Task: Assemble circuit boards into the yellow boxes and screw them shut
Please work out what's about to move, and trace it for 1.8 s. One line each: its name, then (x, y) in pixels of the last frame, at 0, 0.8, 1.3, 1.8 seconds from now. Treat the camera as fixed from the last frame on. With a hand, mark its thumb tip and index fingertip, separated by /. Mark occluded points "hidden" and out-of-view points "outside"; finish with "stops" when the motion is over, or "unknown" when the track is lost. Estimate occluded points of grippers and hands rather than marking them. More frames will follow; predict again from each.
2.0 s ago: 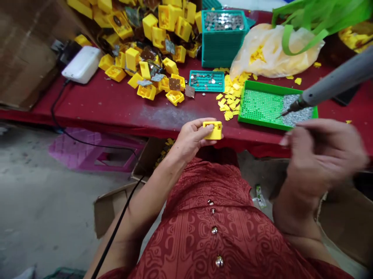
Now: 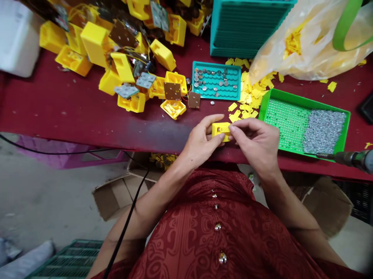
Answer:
yellow plastic box: (221, 132) (222, 135) (227, 142) (230, 135)
gray electric screwdriver: (358, 160) (358, 160) outside outside
small yellow battery cover: (226, 128) (223, 129) (228, 138) (230, 131)
left hand: (227, 135)/(226, 120) (225, 129)/(226, 122) (231, 148)/(235, 131) (240, 140)/(230, 122)
right hand: (230, 126)/(228, 128) (233, 123)/(234, 118) (229, 139)/(231, 136) unknown

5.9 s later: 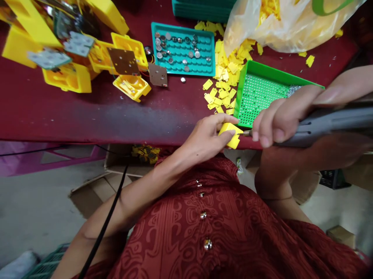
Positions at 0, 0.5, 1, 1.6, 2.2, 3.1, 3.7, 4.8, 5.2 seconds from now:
yellow plastic box: (231, 136) (194, 155) hidden hidden hidden hidden hidden hidden hidden
yellow plastic box: (132, 87) (132, 87) (132, 87) (128, 121) (109, 143) (117, 128) (127, 120) (153, 118) (160, 118)
wired circuit board with gray button pad: (124, 61) (124, 61) (124, 61) (140, 105) (141, 132) (149, 125) (160, 118) (162, 98) (170, 99)
left hand: (233, 132)/(239, 124) (189, 156)/(200, 155) (137, 112)/(127, 100) (135, 131)/(127, 111) (116, 145)/(116, 135) (116, 106)/(137, 126) (124, 99)/(148, 121) (156, 122)/(163, 97) (163, 117)/(169, 99)

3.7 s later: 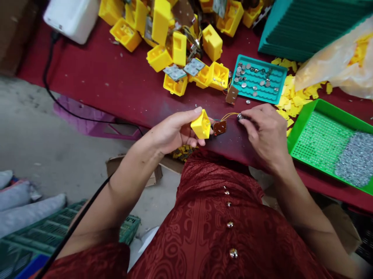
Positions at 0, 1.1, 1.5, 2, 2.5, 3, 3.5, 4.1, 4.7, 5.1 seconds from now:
yellow plastic box: (201, 125) (225, 130) (230, 131) (221, 131) (212, 135) (207, 138) (208, 140) (207, 138) (212, 139) (212, 135)
wired circuit board with gray button pad: (220, 128) (235, 116) (242, 118) (239, 123) (233, 123) (229, 127) (232, 128) (231, 129) (234, 121) (221, 121)
left hand: (205, 109)/(212, 129) (228, 134)/(233, 114) (240, 134)/(239, 116) (240, 135)/(230, 118) (232, 140)/(223, 122) (223, 147)/(216, 128) (220, 148)/(216, 129) (209, 142)/(213, 126) (215, 146)/(217, 125) (221, 142)/(220, 123)
right hand: (240, 117)/(236, 115) (234, 133)/(228, 129) (238, 135)/(234, 132) (257, 134)/(256, 126) (244, 129)/(237, 121) (229, 131)/(233, 127) (227, 130)/(239, 129) (230, 130)/(237, 130) (236, 125)/(237, 125) (220, 137)/(220, 139)

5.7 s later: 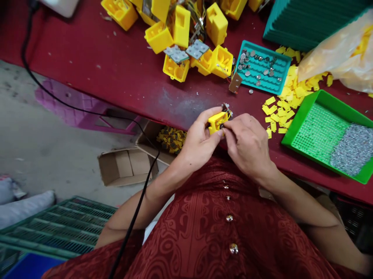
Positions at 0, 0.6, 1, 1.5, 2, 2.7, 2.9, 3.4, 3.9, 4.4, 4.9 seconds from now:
yellow plastic box: (218, 122) (218, 122) (220, 123) (220, 127) (217, 127) (221, 131) (224, 135) (225, 135) (227, 133) (229, 133) (231, 133)
wired circuit board with gray button pad: (227, 110) (228, 109) (231, 110) (238, 116) (222, 125) (224, 145) (227, 140) (227, 137) (231, 133) (233, 134) (234, 138)
left hand: (227, 132)/(224, 110) (229, 130)/(224, 111) (226, 131)/(225, 111) (239, 131)/(228, 114) (222, 131)/(223, 116) (226, 140)/(229, 119) (224, 138)/(233, 122) (230, 148)/(235, 124) (234, 148)/(237, 122) (238, 145)/(238, 121) (242, 150)/(241, 121)
right hand: (228, 128)/(223, 131) (227, 127)/(221, 126) (231, 126)/(227, 121) (246, 112)/(237, 121) (227, 127)/(226, 128) (237, 142)/(229, 146) (237, 138)/(233, 142) (233, 132)/(230, 137) (239, 129)/(238, 132) (243, 128)/(240, 132) (243, 134)/(239, 144)

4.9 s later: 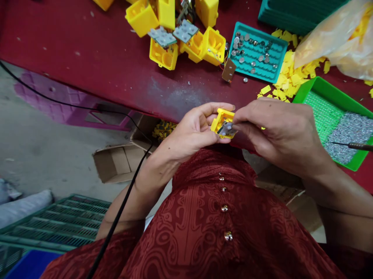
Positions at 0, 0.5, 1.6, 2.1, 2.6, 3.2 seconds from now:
yellow plastic box: (224, 124) (223, 125) (235, 130) (252, 124) (270, 129) (271, 129)
wired circuit board with gray button pad: (227, 129) (225, 126) (234, 130) (252, 124) (270, 129) (271, 129)
gray electric screwdriver: (360, 146) (360, 146) (360, 146) outside outside outside
left hand: (235, 141)/(235, 111) (237, 136)/(235, 112) (241, 130)/(241, 114) (260, 124)/(259, 106) (284, 132)/(276, 119) (284, 130)/(275, 121)
right hand: (236, 124)/(233, 135) (231, 119)/(229, 128) (243, 130)/(241, 137) unknown

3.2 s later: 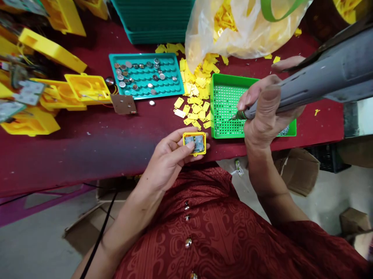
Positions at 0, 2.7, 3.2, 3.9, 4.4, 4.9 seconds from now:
yellow plastic box: (195, 143) (222, 155) (171, 143) (138, 141) stops
wired circuit board with gray button pad: (195, 143) (222, 155) (172, 144) hidden hidden hidden
left hand: (202, 141)/(198, 132) (224, 160)/(233, 148) (176, 147)/(184, 122) (118, 123)/(140, 121) (130, 136)/(142, 129) (135, 139)/(140, 130)

